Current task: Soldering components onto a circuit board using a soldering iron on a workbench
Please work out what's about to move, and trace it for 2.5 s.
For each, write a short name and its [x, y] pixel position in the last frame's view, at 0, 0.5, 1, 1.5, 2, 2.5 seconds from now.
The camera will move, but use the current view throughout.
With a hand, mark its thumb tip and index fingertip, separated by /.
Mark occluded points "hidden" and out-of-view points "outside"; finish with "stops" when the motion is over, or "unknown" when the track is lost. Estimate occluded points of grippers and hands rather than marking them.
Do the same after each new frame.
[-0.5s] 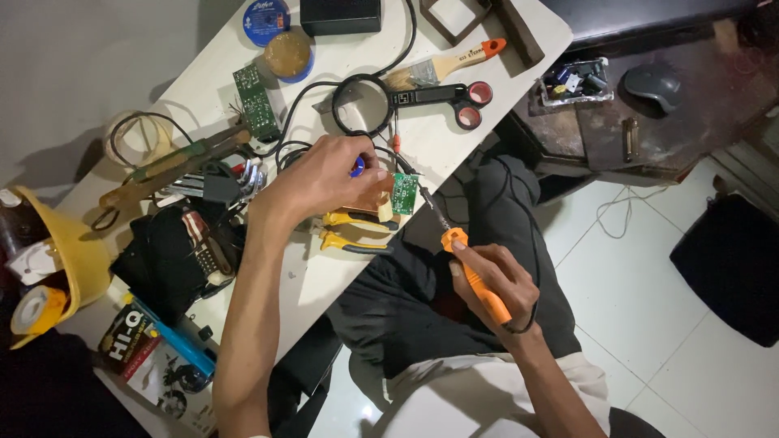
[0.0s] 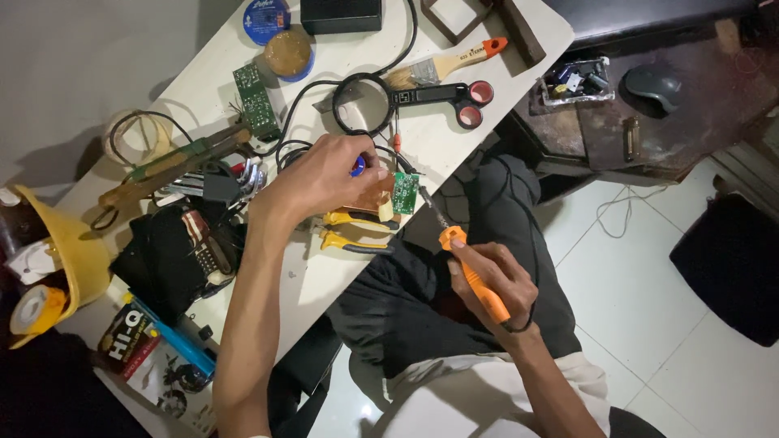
orange soldering iron: [463, 254] [520, 168] [474, 99] [466, 93] stops
right hand: [454, 260]/[450, 260] [525, 159]/[523, 181] [475, 78]/[469, 96] [465, 73]/[462, 88] [461, 75]/[460, 95] [459, 77]/[456, 98]

